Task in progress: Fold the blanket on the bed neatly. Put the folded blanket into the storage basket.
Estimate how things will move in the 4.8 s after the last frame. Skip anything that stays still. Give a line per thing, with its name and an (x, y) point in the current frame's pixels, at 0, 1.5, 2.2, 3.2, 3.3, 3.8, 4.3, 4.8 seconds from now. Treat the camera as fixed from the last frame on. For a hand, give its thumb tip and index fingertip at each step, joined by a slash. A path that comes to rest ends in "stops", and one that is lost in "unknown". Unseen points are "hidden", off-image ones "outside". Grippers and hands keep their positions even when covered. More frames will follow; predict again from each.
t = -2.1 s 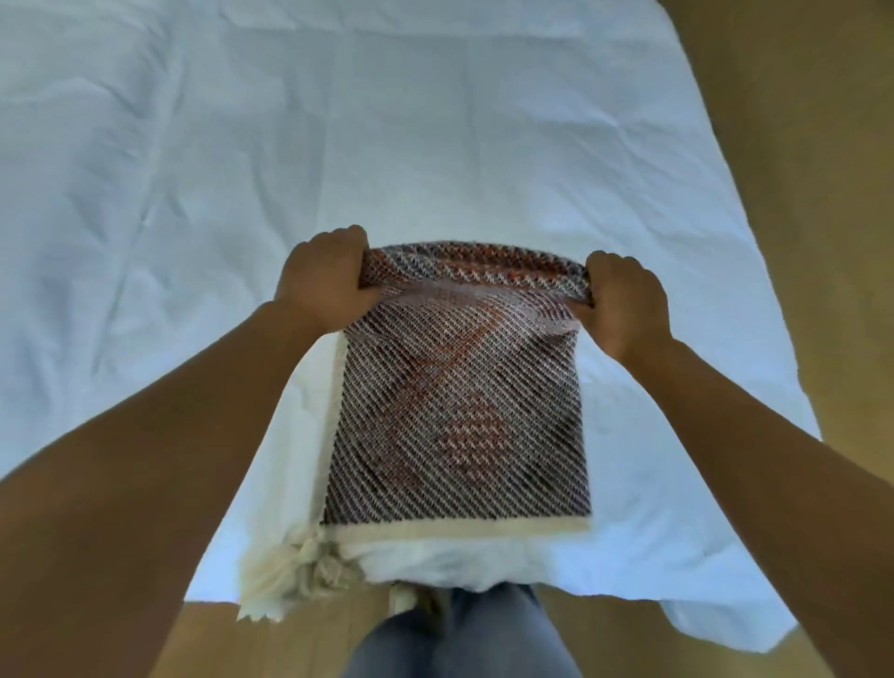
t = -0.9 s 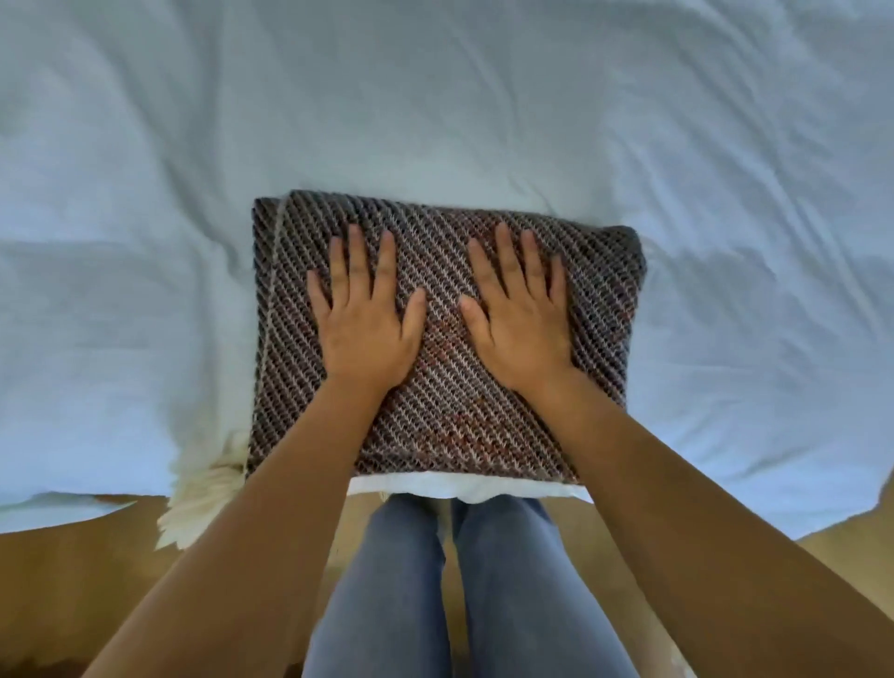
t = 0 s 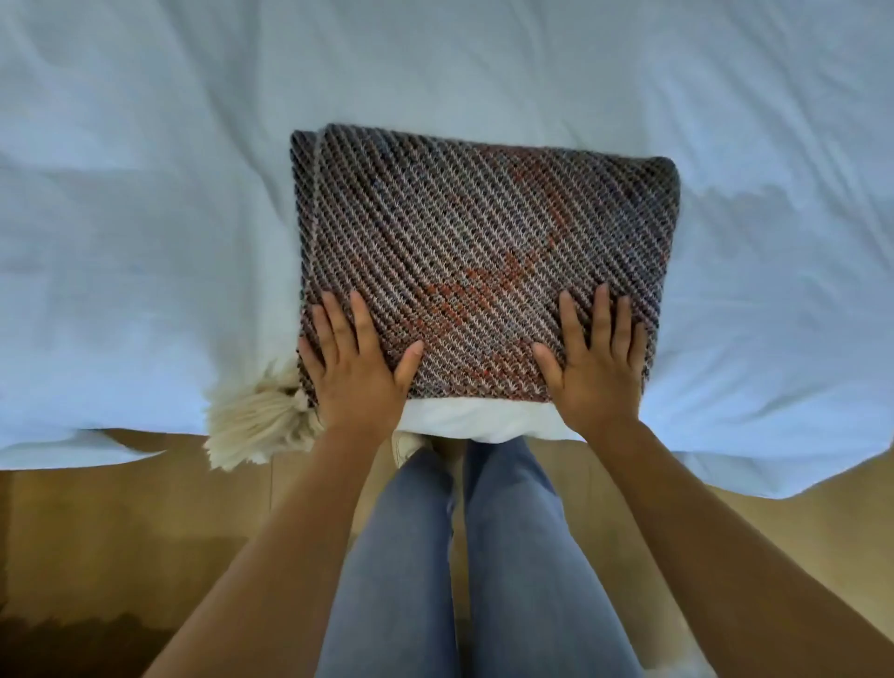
brown woven blanket with tassels: (483, 268) outside outside outside outside outside outside outside
left hand: (420, 341)/(349, 292) outside outside outside outside outside outside outside
right hand: (531, 345)/(563, 295) outside outside outside outside outside outside outside

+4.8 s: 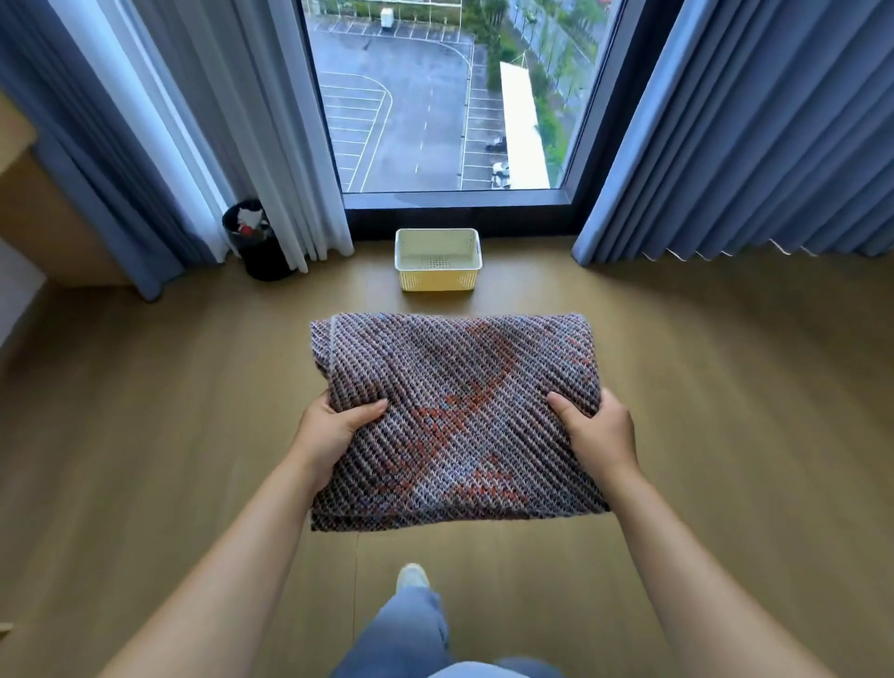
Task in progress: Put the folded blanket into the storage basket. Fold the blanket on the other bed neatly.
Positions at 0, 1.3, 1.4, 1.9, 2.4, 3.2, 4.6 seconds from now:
brown woven blanket with tassels: (458, 419) (450, 181) (452, 190) (440, 251) (437, 254) (437, 260) hidden
left hand: (388, 407)/(375, 389) (418, 188)/(416, 185) (421, 200)/(418, 197) (411, 258)/(406, 257) (424, 263)/(410, 243) (429, 276)/(418, 258) (777, 313)/(836, 311)
right hand: (549, 394)/(566, 395) (480, 177)/(487, 178) (481, 189)/(489, 189) (465, 251)/(473, 251) (450, 263)/(462, 247) (446, 274)/(452, 256) (785, 340)/(851, 371)

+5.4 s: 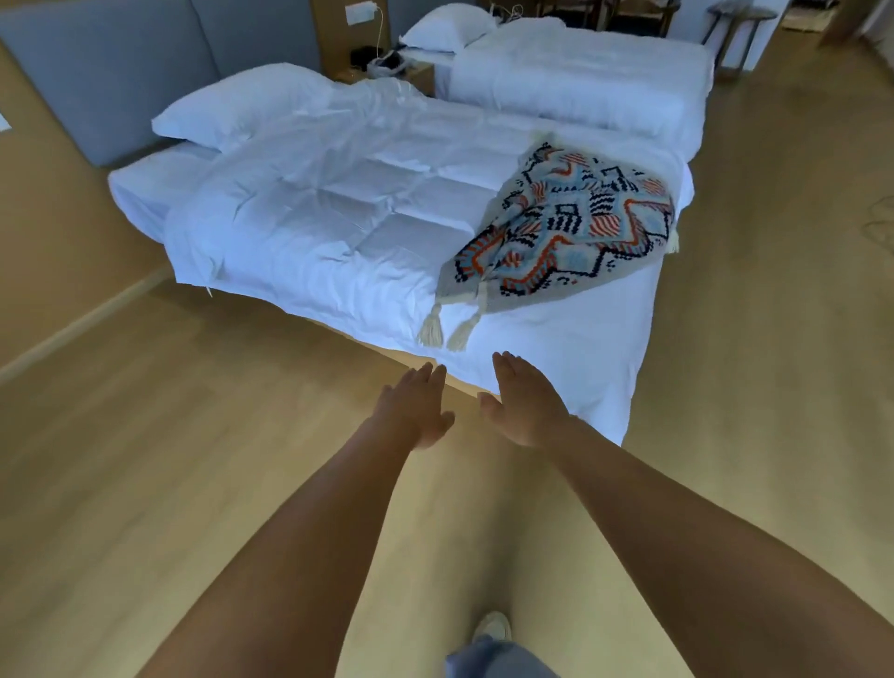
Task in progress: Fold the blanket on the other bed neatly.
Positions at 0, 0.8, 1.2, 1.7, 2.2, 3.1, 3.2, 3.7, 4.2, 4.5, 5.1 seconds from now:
blue and orange geometric patterned blanket: (570, 221) (570, 221) (546, 259) (546, 251) (562, 270) (551, 249) (547, 254) (526, 239) (522, 248) (543, 261) (547, 248)
left hand: (453, 406)/(440, 356) (455, 295)/(458, 272) (469, 316)/(479, 293) (542, 323)/(552, 306) (572, 371)/(585, 358) (477, 322)/(475, 281) (468, 315)/(476, 284) (406, 269)/(408, 271) (375, 279)/(383, 261) (406, 285)/(416, 264) (575, 261)/(579, 238)
right hand: (480, 387)/(496, 347) (470, 291)/(482, 285) (486, 294)/(491, 287) (568, 333)/(566, 322) (608, 392)/(610, 383) (489, 316)/(500, 288) (484, 315)/(488, 289) (422, 281)/(421, 279) (390, 281)/(395, 276) (414, 278)/(418, 271) (589, 260)/(594, 257)

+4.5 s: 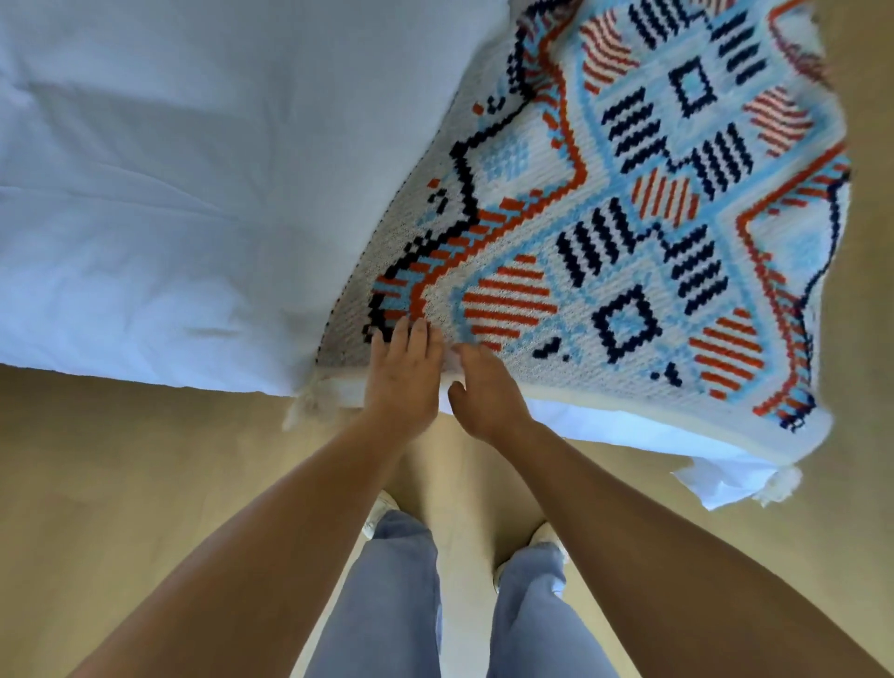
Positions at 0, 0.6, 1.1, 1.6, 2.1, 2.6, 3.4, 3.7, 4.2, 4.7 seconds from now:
blue and orange geometric patterned blanket: (643, 203) (614, 145) stops
left hand: (433, 382)/(434, 319) outside outside outside outside outside outside outside outside outside
right hand: (457, 378)/(449, 342) outside outside outside outside outside outside outside outside outside

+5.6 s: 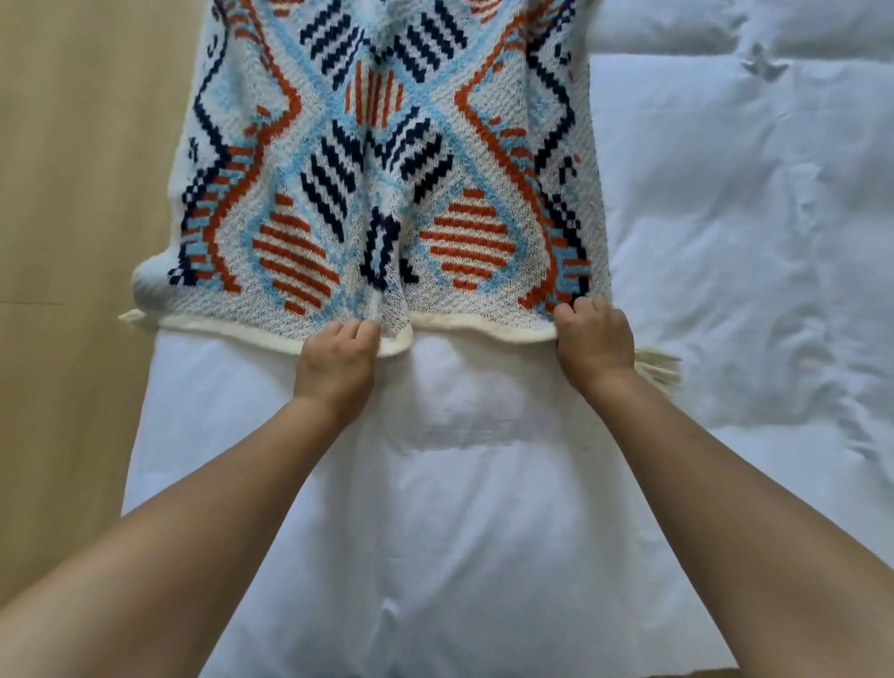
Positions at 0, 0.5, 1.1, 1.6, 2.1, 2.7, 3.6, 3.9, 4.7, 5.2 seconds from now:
blue and orange geometric patterned blanket: (384, 147) (415, 172) (408, 178) (412, 181) (448, 163) (445, 168) (408, 187) (425, 193) (439, 162) (432, 108)
left hand: (353, 347)/(361, 341) (416, 383)/(385, 392) (473, 373)/(489, 346) (487, 431)/(495, 395) (226, 391)/(223, 337) (149, 441)/(143, 442) (582, 424)/(607, 362) (650, 396)/(666, 341) (677, 455)/(678, 403) (363, 474)/(362, 391)
right hand: (574, 321)/(568, 318) (693, 412)/(698, 410) (591, 385)/(580, 375) (608, 405)/(603, 387) (376, 431)/(365, 395) (242, 407)/(231, 411) (672, 419)/(712, 395) (690, 392)/(693, 376) (761, 466)/(769, 432) (455, 450)/(469, 409)

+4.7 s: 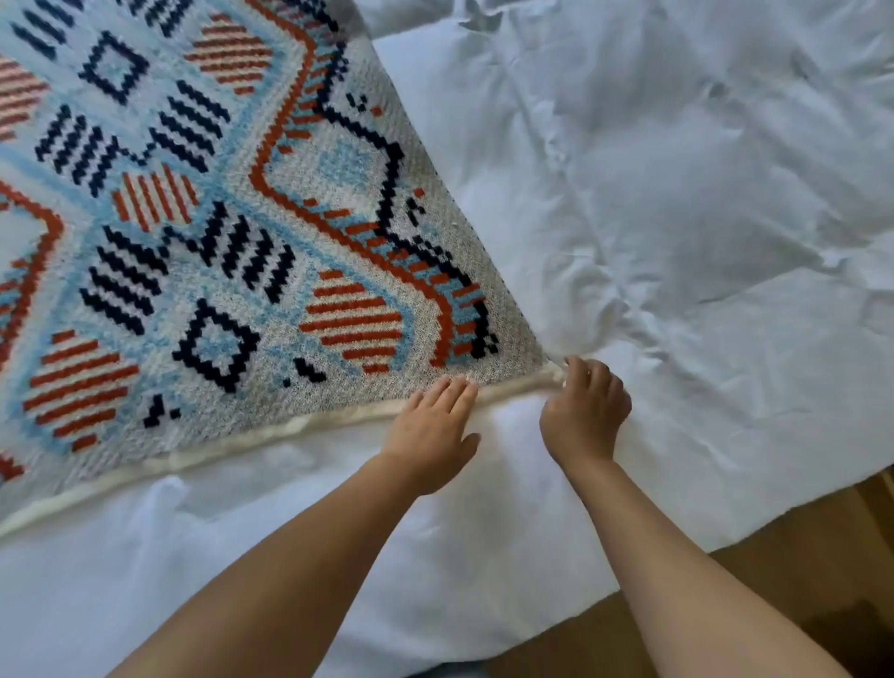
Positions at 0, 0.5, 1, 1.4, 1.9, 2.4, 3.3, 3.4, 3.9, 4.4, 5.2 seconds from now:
blue and orange geometric patterned blanket: (210, 210) (155, 165) (127, 148) (127, 148) (127, 148) (107, 223) outside outside outside outside outside
left hand: (477, 425)/(473, 372) (61, 589)/(51, 502) outside outside outside outside/(27, 447) outside outside outside outside outside
right hand: (565, 404)/(568, 369) (179, 521)/(193, 473) outside outside/(6, 547) (25, 492)/(87, 489) (91, 450)/(114, 464) (22, 4)/(14, 16) outside outside outside outside

